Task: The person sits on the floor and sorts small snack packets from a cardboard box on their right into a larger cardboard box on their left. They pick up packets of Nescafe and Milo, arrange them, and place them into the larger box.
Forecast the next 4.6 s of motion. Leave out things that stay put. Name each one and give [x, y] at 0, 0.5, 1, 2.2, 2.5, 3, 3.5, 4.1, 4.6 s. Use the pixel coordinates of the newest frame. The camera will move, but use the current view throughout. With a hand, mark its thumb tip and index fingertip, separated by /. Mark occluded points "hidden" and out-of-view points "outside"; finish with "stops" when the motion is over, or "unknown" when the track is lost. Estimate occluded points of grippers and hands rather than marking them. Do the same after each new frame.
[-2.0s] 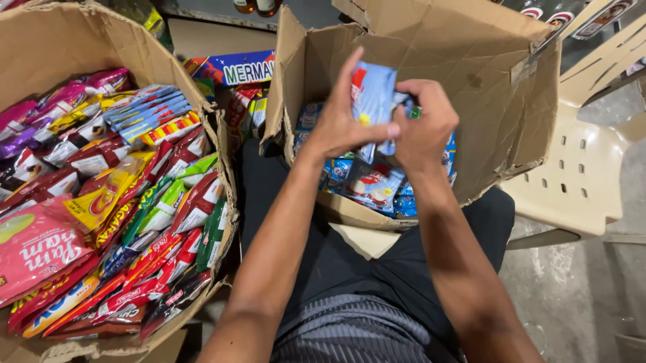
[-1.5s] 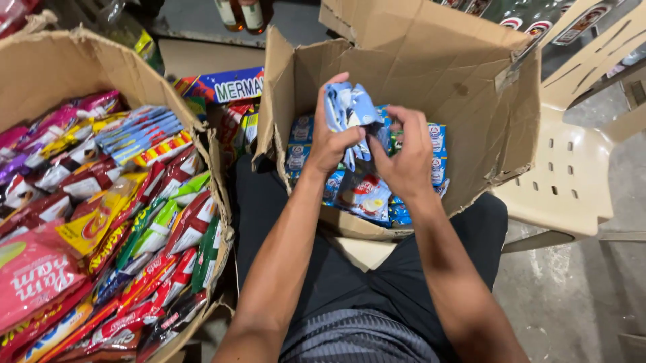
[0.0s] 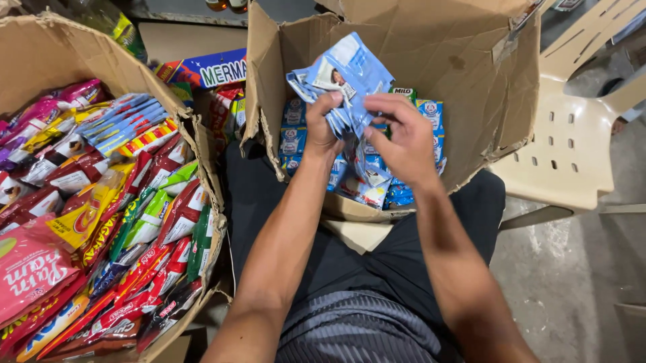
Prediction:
light blue Nescafe sachet strip: [343, 89] [341, 86] [320, 82] [358, 114] [349, 118] [365, 119] [360, 100] [345, 72] [351, 92]
left hand: [335, 96]/[337, 76] [323, 104]/[310, 49] [321, 94]/[283, 32] [355, 124]/[351, 74] [337, 121]/[345, 78] [359, 133]/[342, 73] [383, 113]/[345, 51] [348, 78]/[317, 39] [350, 104]/[328, 49]
right hand: [365, 131]/[367, 103] [388, 132]/[389, 122] [397, 136]/[379, 113] [380, 129]/[401, 96] [378, 157]/[381, 105] [402, 120]/[408, 109] [380, 140]/[375, 107] [358, 144]/[387, 101] [406, 102]/[421, 92]

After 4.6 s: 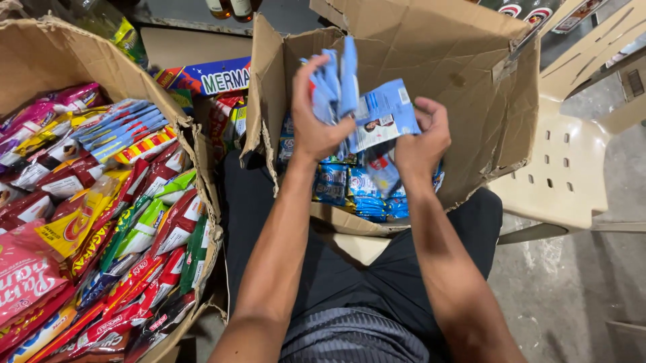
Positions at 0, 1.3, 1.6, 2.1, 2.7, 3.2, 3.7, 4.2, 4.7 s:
light blue Nescafe sachet strip: [348, 101] [342, 102] [340, 105] [356, 107] [385, 99] [375, 115] [373, 111] [365, 114] [374, 115]
left hand: [347, 114]/[326, 58] [333, 117]/[307, 73] [328, 119]/[302, 78] [358, 125]/[340, 68] [374, 102]/[352, 36] [368, 121]/[363, 83] [367, 114]/[357, 76] [361, 106]/[346, 84] [361, 134]/[348, 86]
right hand: [403, 111]/[419, 102] [386, 155]/[389, 139] [416, 146]/[417, 122] [382, 115]/[389, 81] [380, 131]/[411, 72] [391, 139]/[400, 93] [389, 135]/[395, 89] [363, 136]/[380, 93] [377, 127]/[382, 97]

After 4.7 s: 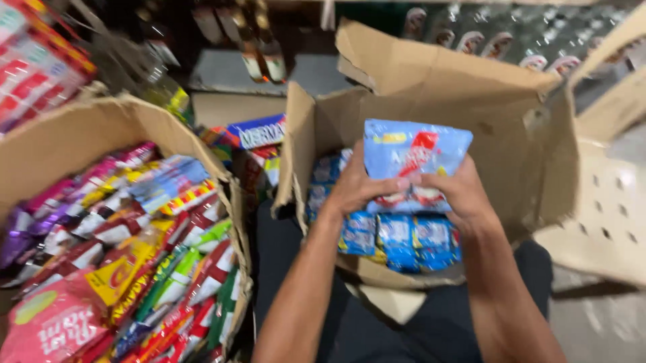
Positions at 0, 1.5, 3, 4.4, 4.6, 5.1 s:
light blue Nescafe sachet strip: [414, 165] [414, 188] [395, 201] [283, 247] [280, 254] [285, 248]
left hand: [403, 185]/[386, 139] [408, 175]/[392, 150] [419, 237]/[351, 155] [295, 287]/[246, 223] [293, 289]/[246, 227] [296, 280]/[260, 229]
right hand: [418, 177]/[421, 148] [426, 175]/[426, 160] [402, 268]/[406, 174] [297, 298]/[301, 225] [295, 309]/[294, 226] [294, 291]/[295, 229]

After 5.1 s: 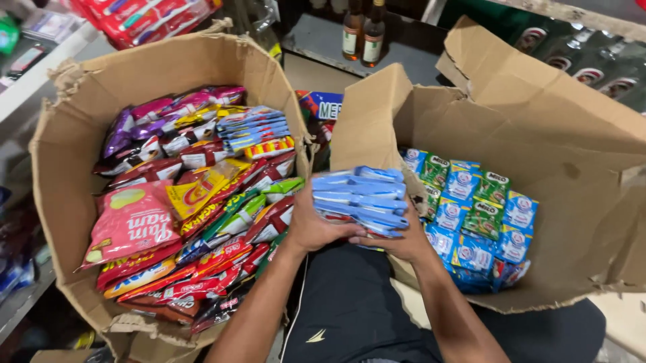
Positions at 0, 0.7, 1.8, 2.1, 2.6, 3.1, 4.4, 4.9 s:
light blue Nescafe sachet strip: [359, 200] [316, 181] [251, 161] [227, 164] [135, 146] [176, 141] [199, 158] [195, 154]
left hand: [364, 230]/[344, 175] [320, 182]/[310, 152] [252, 164]/[241, 136] [218, 164]/[210, 141] [146, 178]/[107, 134] [160, 175]/[143, 162] [181, 152]/[175, 144] [172, 149]/[177, 142]
right hand: [354, 241]/[370, 187] [323, 235]/[355, 137] [276, 203]/[274, 116] [246, 197]/[245, 133] [187, 182]/[153, 112] [206, 140]/[199, 131] [208, 147]/[206, 121] [213, 120]/[202, 116]

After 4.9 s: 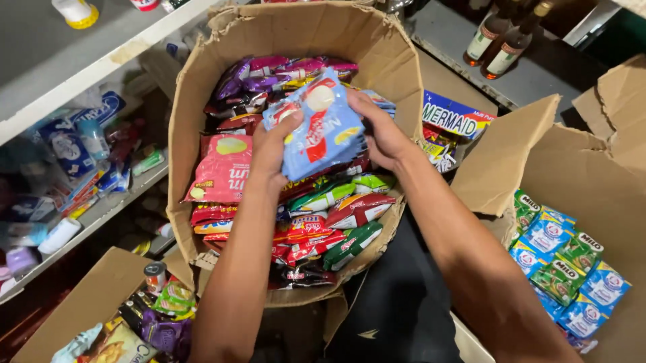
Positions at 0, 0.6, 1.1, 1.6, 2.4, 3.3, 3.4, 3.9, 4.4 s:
light blue Nescafe sachet strip: [315, 125] [273, 106] [281, 118] [301, 133] [316, 123] [311, 125] [310, 125] [316, 130] [316, 137]
left hand: [298, 114]/[299, 107] [248, 79]/[264, 80] [259, 96]/[272, 103] [268, 114]/[256, 108] [310, 154]/[314, 107] [294, 112]/[260, 120] [291, 109]/[262, 114] [319, 92]/[309, 77] [324, 110]/[323, 108]
right hand: [351, 98]/[332, 87] [317, 153]/[277, 79] [302, 137]/[289, 91] [342, 133]/[331, 82] [346, 156]/[341, 105] [345, 126]/[341, 122] [345, 129]/[339, 120] [346, 106]/[345, 96] [349, 110]/[344, 102]

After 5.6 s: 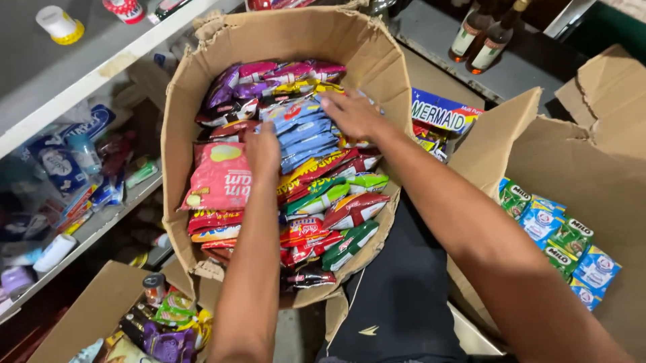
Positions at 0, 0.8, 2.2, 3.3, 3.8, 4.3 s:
light blue Nescafe sachet strip: [303, 133] [287, 141] [284, 136] [304, 136] stops
left hand: [267, 122]/[256, 133] [260, 124]/[248, 125] [278, 108]/[253, 112] [306, 108]/[298, 111] [308, 104]/[297, 108] [308, 106]/[301, 106]
right hand: [323, 103]/[322, 93] [298, 139]/[302, 101] [297, 164]/[275, 106] [349, 152]/[334, 88] [349, 149]/[330, 103] [340, 111]/[335, 93]

